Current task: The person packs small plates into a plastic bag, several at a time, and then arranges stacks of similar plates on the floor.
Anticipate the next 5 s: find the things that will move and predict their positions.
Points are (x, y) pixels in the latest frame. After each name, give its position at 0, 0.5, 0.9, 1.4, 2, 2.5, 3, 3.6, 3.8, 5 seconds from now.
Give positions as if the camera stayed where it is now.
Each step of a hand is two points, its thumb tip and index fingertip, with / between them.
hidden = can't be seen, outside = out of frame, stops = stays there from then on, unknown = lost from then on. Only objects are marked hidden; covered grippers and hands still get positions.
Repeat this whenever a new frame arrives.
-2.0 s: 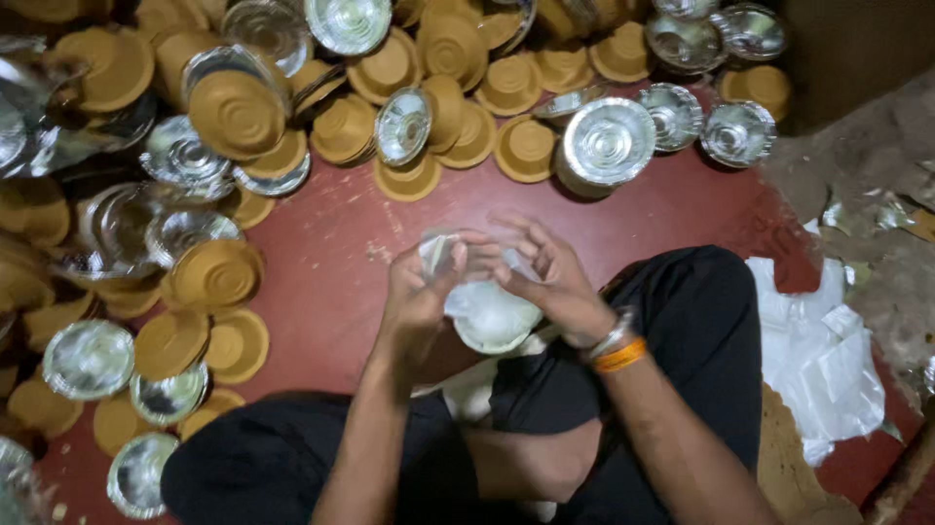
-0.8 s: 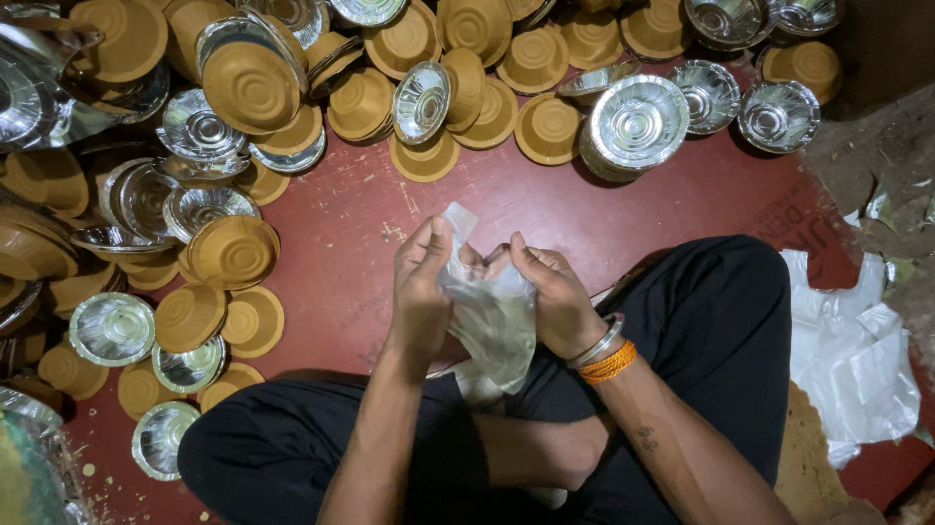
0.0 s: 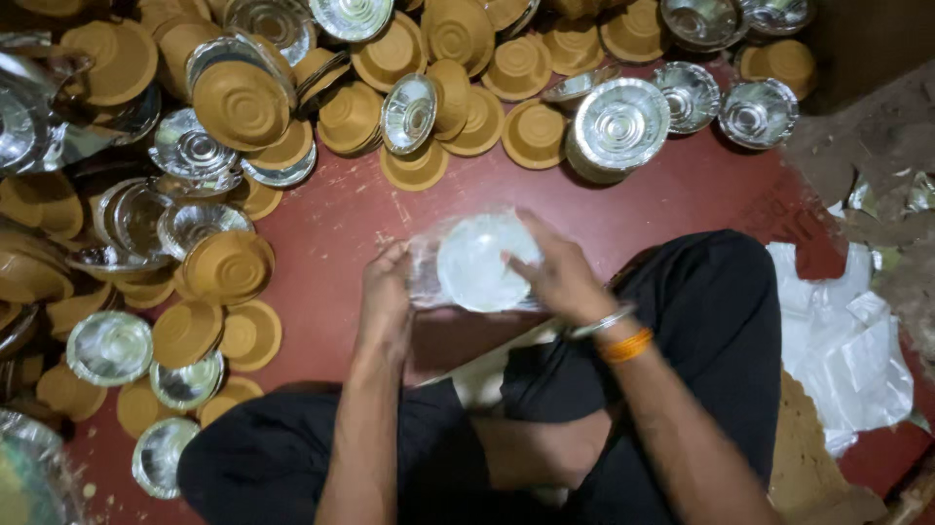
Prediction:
thin translucent plastic bag: (460, 265) (490, 259) (488, 257) (497, 304) (496, 266) (504, 252) (494, 304) (506, 288) outside hidden
small stack of foil-lined paper plates: (488, 262) (473, 266) (469, 261) (488, 320) (489, 272) (487, 270) (470, 339) (490, 320) outside hidden
thick stack of foil-lined paper plates: (618, 128) (618, 128) (618, 128) (618, 128) (618, 128) (618, 128) (618, 128) (618, 128) (618, 128) (446, 235)
left hand: (411, 256)/(431, 249) (444, 265)/(445, 264) (448, 245)/(443, 251) (488, 267)/(487, 262) (433, 248)/(437, 244) (492, 265)/(487, 258) (485, 260)/(473, 260) (495, 283)/(485, 283) (420, 241)/(409, 248) (474, 250)/(445, 208)
right hand: (510, 271)/(515, 215) (551, 246)/(545, 234) (550, 248)/(547, 237) (499, 284)/(484, 276) (555, 280)/(536, 278) (513, 248)/(498, 241) (492, 284)/(483, 275) (523, 301)/(529, 241) (821, 352)/(793, 283) (503, 228)/(529, 207)

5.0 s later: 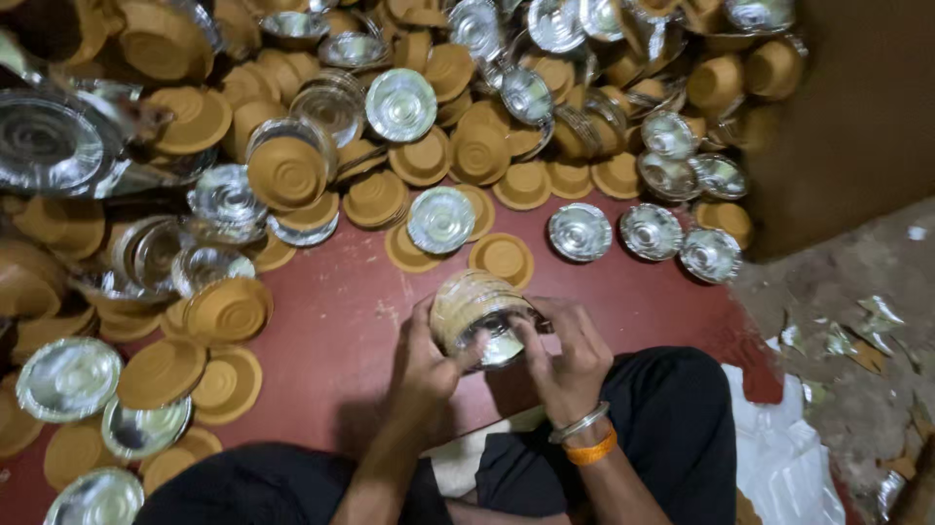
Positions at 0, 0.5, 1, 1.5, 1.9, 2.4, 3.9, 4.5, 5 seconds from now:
thick stack of foil-lined paper plates: (481, 318) (446, 307) (441, 308) (443, 313) stops
left hand: (485, 335)/(459, 294) (481, 352)/(431, 280) (468, 348)/(425, 282) (463, 339)/(421, 281) (473, 355)/(424, 284) (470, 348)/(426, 285) (460, 332)/(401, 277) stops
right hand: (512, 319)/(538, 305) (529, 339)/(518, 328) (525, 337)/(512, 341) (511, 340)/(509, 344) (509, 337)/(510, 336) (510, 334)/(505, 340) (519, 343)/(511, 339) (505, 349)/(509, 332) (514, 353)/(509, 327)

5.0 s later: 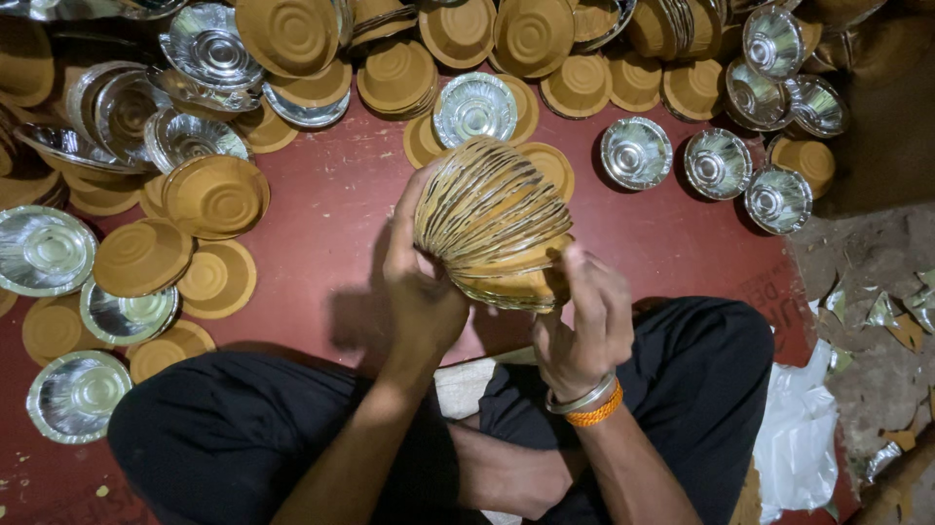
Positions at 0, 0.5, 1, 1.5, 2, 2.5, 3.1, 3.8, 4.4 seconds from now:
thick stack of foil-lined paper plates: (492, 225) (491, 225) (519, 228) (493, 230) (411, 166) (400, 194) stops
small stack of foil-lined paper plates: hidden hidden hidden (543, 285) (533, 319) stops
thin translucent plastic bag: hidden hidden hidden hidden (845, 439) (813, 371) (531, 267) (542, 287) (544, 293)
left hand: (495, 243)/(434, 167) (496, 248)/(436, 169) (518, 279)/(475, 170) (519, 243)/(485, 193) (395, 159)/(350, 144) (557, 260)/(562, 254) (521, 247)/(530, 237) (527, 274)/(522, 268) (536, 269)/(527, 279)
right hand: (557, 283)/(564, 253) (563, 274)/(559, 249) (552, 279)/(585, 270) (601, 263)/(609, 241) (823, 387)/(864, 377) (875, 351)/(901, 354) (579, 270)/(581, 218) (577, 257)/(557, 250) (582, 253)/(559, 257)

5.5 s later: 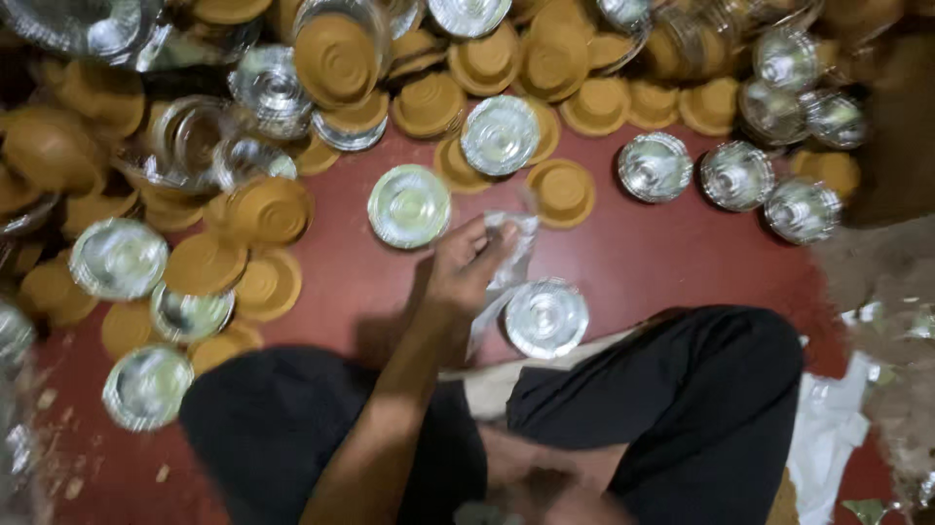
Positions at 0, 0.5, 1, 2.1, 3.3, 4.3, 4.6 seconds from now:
small stack of foil-lined paper plates: (546, 318) (546, 318) (546, 318) (546, 318) (551, 296) (548, 298) (543, 282)
thin translucent plastic bag: (504, 262) (541, 268) (542, 293) (547, 300) (555, 278) (551, 288) (563, 262)
left hand: (514, 220)/(530, 214) (545, 238)/(542, 226) (548, 224)/(536, 243) (526, 198)/(530, 228) (530, 232)/(541, 240) (585, 257)/(582, 247) (560, 238)/(564, 232)
right hand: (589, 410)/(590, 381) (559, 250)/(562, 245) (574, 239)/(561, 243) (557, 267)/(537, 269) (602, 221)/(593, 212) (570, 250)/(559, 241) (548, 271)/(548, 240)

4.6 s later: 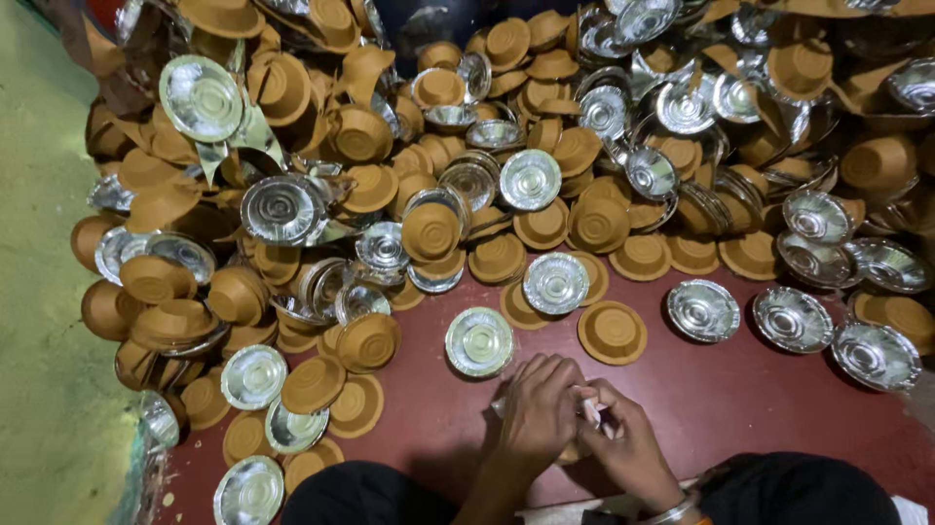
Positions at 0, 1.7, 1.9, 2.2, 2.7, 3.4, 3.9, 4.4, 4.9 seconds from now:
thick stack of foil-lined paper plates: (479, 341) (479, 341) (479, 341) (479, 341) (541, 360) (508, 315) (479, 326) stops
small stack of foil-lined paper plates: (570, 435) (625, 384) outside hidden hidden hidden hidden hidden hidden
thin translucent plastic bag: (581, 414) (623, 380) outside hidden hidden hidden hidden hidden hidden
left hand: (572, 392)/(574, 387) (596, 394)/(597, 387) (508, 343)/(519, 340) (520, 351)/(528, 348) (512, 365)/(508, 362) (550, 387)/(517, 334) (539, 381)/(496, 332) (541, 380)/(497, 334) (552, 383)/(498, 332)
right hand: (575, 425)/(571, 397) (658, 367)/(652, 361) outside outside (606, 365)/(613, 338) (597, 386)/(591, 384) (578, 388)/(581, 401) (584, 397)/(579, 380) (585, 395)/(577, 383)

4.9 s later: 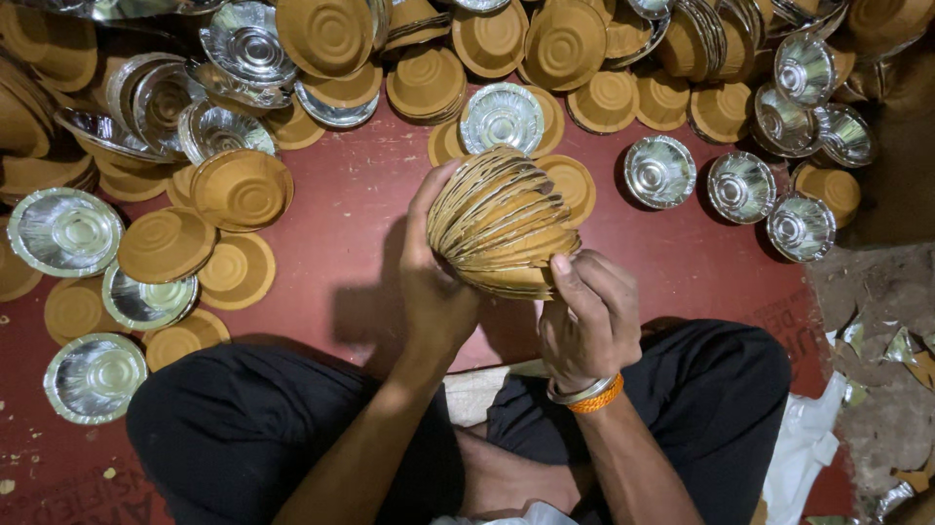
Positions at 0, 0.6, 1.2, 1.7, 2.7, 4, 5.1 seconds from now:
thick stack of foil-lined paper plates: (501, 223) (502, 226) (506, 223) (505, 222) (510, 224) (403, 199) (403, 199)
thin translucent plastic bag: (511, 516) (511, 516) (511, 516) (511, 516) (511, 516) (548, 445) (571, 294)
left hand: (518, 246)/(448, 166) (511, 239)/(454, 168) (511, 235)/(464, 168) (509, 233)/(467, 161) (513, 239)/(479, 169) (484, 228)/(472, 208) (526, 246)/(525, 251)
right hand: (558, 264)/(561, 255) (542, 263)/(568, 262) (548, 260)/(563, 243) (555, 262)/(564, 233) (555, 258)/(567, 239) (606, 375)/(588, 366) (588, 252)/(585, 256)

